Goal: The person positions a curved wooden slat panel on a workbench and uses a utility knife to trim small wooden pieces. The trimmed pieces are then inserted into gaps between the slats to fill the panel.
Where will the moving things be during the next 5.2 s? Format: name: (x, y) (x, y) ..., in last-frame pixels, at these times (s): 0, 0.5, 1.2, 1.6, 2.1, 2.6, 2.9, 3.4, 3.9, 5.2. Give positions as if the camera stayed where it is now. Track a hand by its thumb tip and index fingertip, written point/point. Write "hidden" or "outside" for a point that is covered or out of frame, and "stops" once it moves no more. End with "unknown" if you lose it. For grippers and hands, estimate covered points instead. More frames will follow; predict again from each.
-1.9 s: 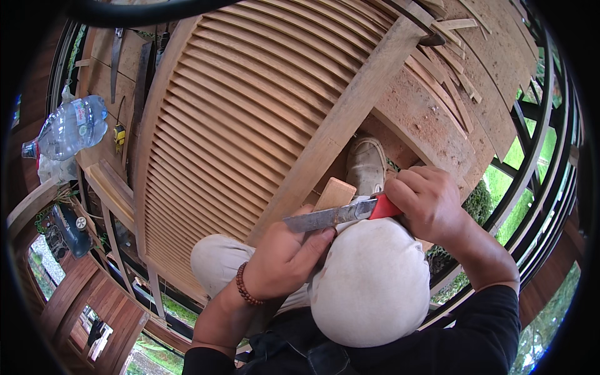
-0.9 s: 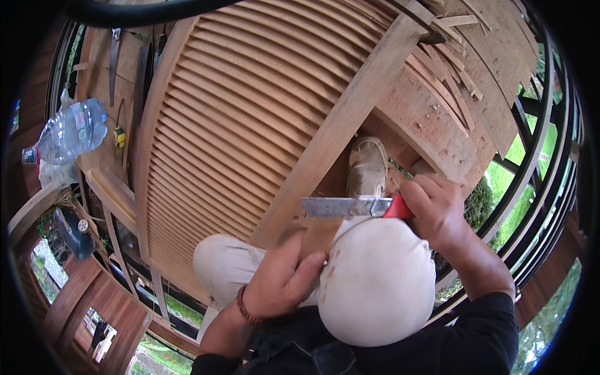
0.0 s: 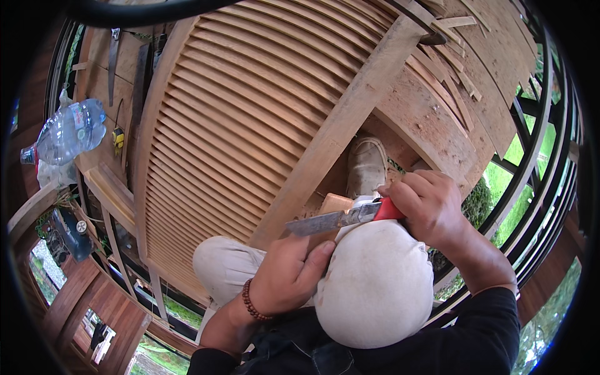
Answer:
red-handled utility knife: (369, 212) (386, 205) (369, 195) (366, 209) (368, 211) (367, 215) (368, 214) (367, 211) (361, 210) (392, 162)
thin wooden slat: (319, 240) (311, 260) (315, 228) (323, 239) (328, 242) (325, 243) (326, 243) (323, 243) (328, 245) (304, 230)
left hand: (331, 246)/(323, 251) (318, 260)/(312, 253) (320, 220)/(332, 222) (327, 234)/(332, 244) (325, 245)/(337, 230) (322, 249)/(337, 238) (323, 252)/(337, 239) (321, 250)/(334, 242) (330, 246)/(337, 241) (309, 228)/(326, 221)
right hand: (390, 205)/(393, 196) (402, 199)/(412, 194) (393, 193)/(398, 185) (393, 200)/(394, 191) (395, 197)/(399, 190) (388, 194)/(399, 191) (385, 192)/(401, 193) (384, 190)/(402, 190) (379, 190)/(395, 185) (363, 182)/(372, 169)

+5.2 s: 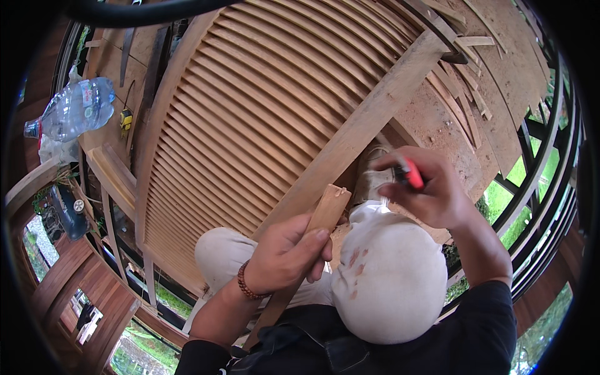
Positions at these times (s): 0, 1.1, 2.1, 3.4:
red-handled utility knife: (409, 172) (373, 210) (371, 216) (356, 142)
thin wooden slat: (316, 231) (326, 252) (326, 250) (221, 165)
left hand: (323, 229)/(337, 224) (330, 262)/(342, 252) (330, 258)/(342, 240) (201, 80)/(204, 68)
right hand: (380, 189)/(389, 177) (396, 203)/(411, 196) (392, 203)/(403, 195) (338, 167)/(339, 169)

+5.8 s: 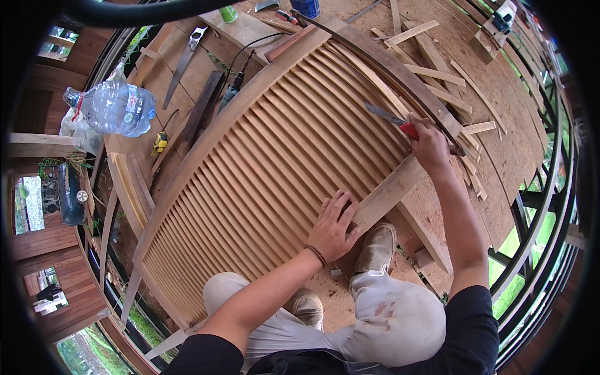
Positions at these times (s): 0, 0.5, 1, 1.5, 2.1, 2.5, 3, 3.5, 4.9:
red-handled utility knife: (401, 125) (400, 125) (374, 244) (399, 264) (389, 272) (390, 274) (394, 277) (386, 273) (388, 270)
thin wooden slat: (376, 82) (376, 78) (312, 144) (346, 273) (337, 286) (340, 288) (337, 293) (340, 290) (344, 282)
right hand: (413, 134)/(412, 114) (413, 138)/(410, 116) (377, 244)/(371, 215) (412, 264)/(424, 260) (405, 269)/(417, 268) (400, 267)/(419, 271) (404, 267)/(421, 274) (399, 265)/(413, 267) (405, 268)/(413, 264)

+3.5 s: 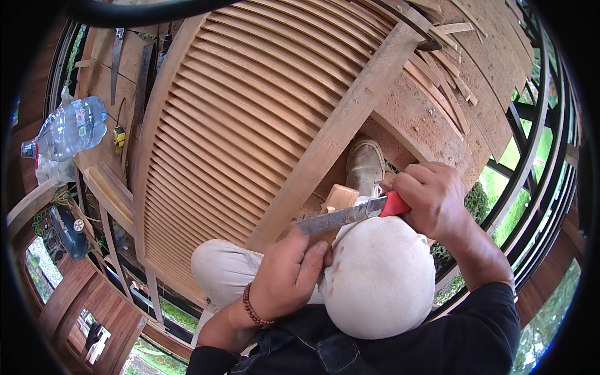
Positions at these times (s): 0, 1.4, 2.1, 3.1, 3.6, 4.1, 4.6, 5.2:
red-handled utility knife: (373, 207) (375, 203) (381, 206) (399, 182) (377, 195) (372, 204) (370, 207) (387, 194)
thin wooden slat: (320, 239) (322, 229) (320, 240) (307, 249) (306, 236) (320, 240) (324, 238) (322, 258)
left hand: (317, 248)/(323, 224) (321, 237)/(329, 229) (323, 249)/(318, 246) (312, 259)/(312, 247) (311, 228)/(321, 185) (322, 240)/(340, 214) (324, 242)/(335, 208) (317, 261)/(336, 232)
right hand: (387, 196)/(405, 196) (396, 198)/(404, 192) (394, 194)/(412, 195) (402, 189)/(414, 187) (400, 193)/(405, 185) (396, 199)/(401, 189) (393, 201)/(396, 190) (399, 197)/(408, 188)

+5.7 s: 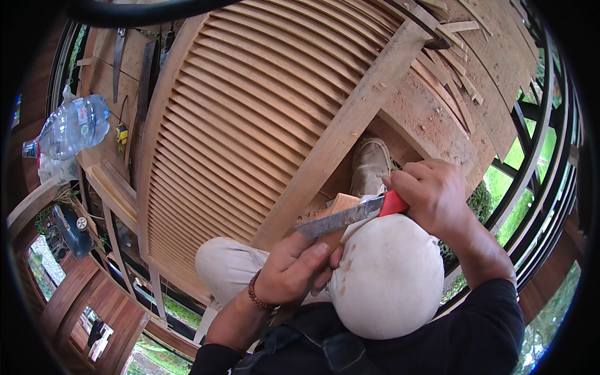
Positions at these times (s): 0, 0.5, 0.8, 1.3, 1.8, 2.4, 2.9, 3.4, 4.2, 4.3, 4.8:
red-handled utility knife: (372, 207) (375, 202) (375, 207) (375, 202) (378, 204) (397, 148) (319, 152) (357, 28) (340, 12) (340, 11) (338, 16)
thin wooden slat: (326, 242) (328, 239) (330, 245) (330, 237) (333, 243) (292, 226) (259, 83) outside outside stops
left hand: (323, 245)/(340, 218) (325, 247)/(342, 222) (326, 249)/(343, 241) (325, 245)/(341, 235) (331, 252)/(341, 230) (299, 197)/(294, 160) (219, 51)/(215, 47) (332, 149)/(315, 124) (342, 157)/(324, 127) stops
right hand: (397, 196)/(402, 189) (392, 187)/(410, 188) (393, 189)/(407, 189) (391, 182)/(410, 185) (388, 182)/(411, 189) (377, 157)/(390, 164) (333, 158)/(326, 121) (372, 37)/(364, 17) (361, 17)/(355, 2) stops

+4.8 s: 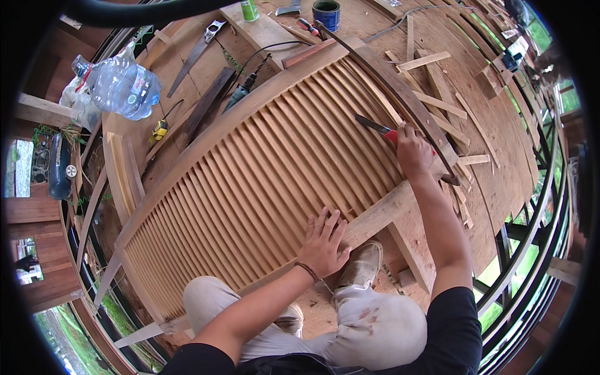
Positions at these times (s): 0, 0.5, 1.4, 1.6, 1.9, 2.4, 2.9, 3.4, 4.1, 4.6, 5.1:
red-handled utility knife: (386, 133) (386, 131) (386, 131) (386, 130) (386, 131) (385, 131) (386, 131) (367, 224) (391, 237) (360, 240) (355, 239)
thin wooden slat: (379, 95) (379, 96) (379, 95) (380, 95) (380, 95) (381, 96) (381, 96) (308, 158) (341, 207) (341, 222) (339, 223)
right hand: (403, 139)/(404, 128) (401, 138)/(402, 133) (402, 141)/(401, 134) (403, 142)/(402, 134) (403, 143)/(402, 134) (402, 143)/(400, 136) (401, 142)/(400, 134) (364, 227)/(364, 220) (379, 241)/(385, 222) (359, 242)/(380, 235) (350, 239)/(366, 231)

